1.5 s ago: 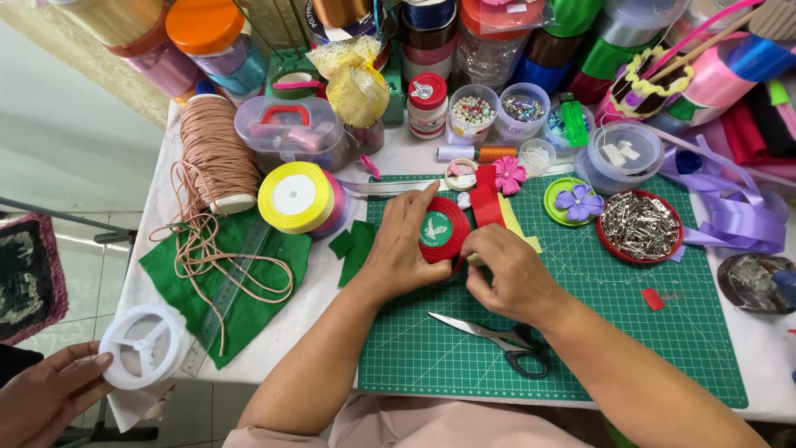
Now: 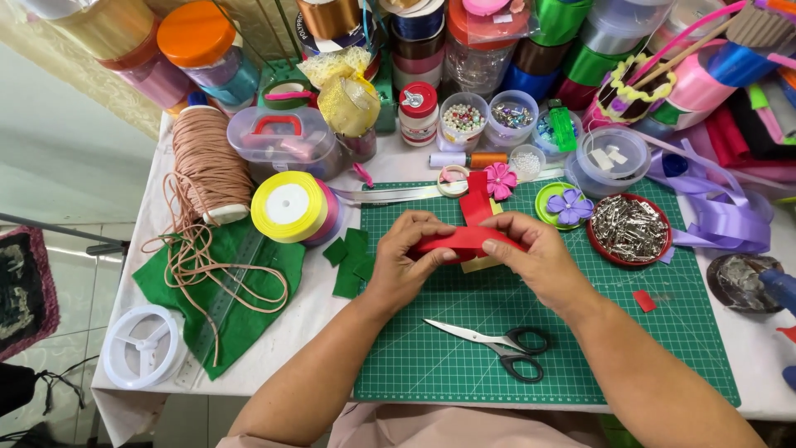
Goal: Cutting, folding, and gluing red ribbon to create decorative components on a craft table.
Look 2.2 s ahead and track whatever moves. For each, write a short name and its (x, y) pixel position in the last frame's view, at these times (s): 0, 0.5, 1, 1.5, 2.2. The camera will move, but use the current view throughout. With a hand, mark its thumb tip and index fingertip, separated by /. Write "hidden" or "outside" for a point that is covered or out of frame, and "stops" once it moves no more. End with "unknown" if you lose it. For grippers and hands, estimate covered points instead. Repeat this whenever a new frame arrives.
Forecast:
red ribbon roll: (463, 243) (451, 253) (457, 258) (469, 257) (488, 302)
left hand: (455, 252)/(451, 226) (447, 256)/(447, 221) (426, 237)/(444, 214) (492, 294)/(471, 223) (491, 338)/(482, 258)
right hand: (479, 243)/(475, 222) (480, 258)/(481, 245) (476, 255)/(466, 254) (475, 241)/(470, 254) (524, 259)/(521, 253)

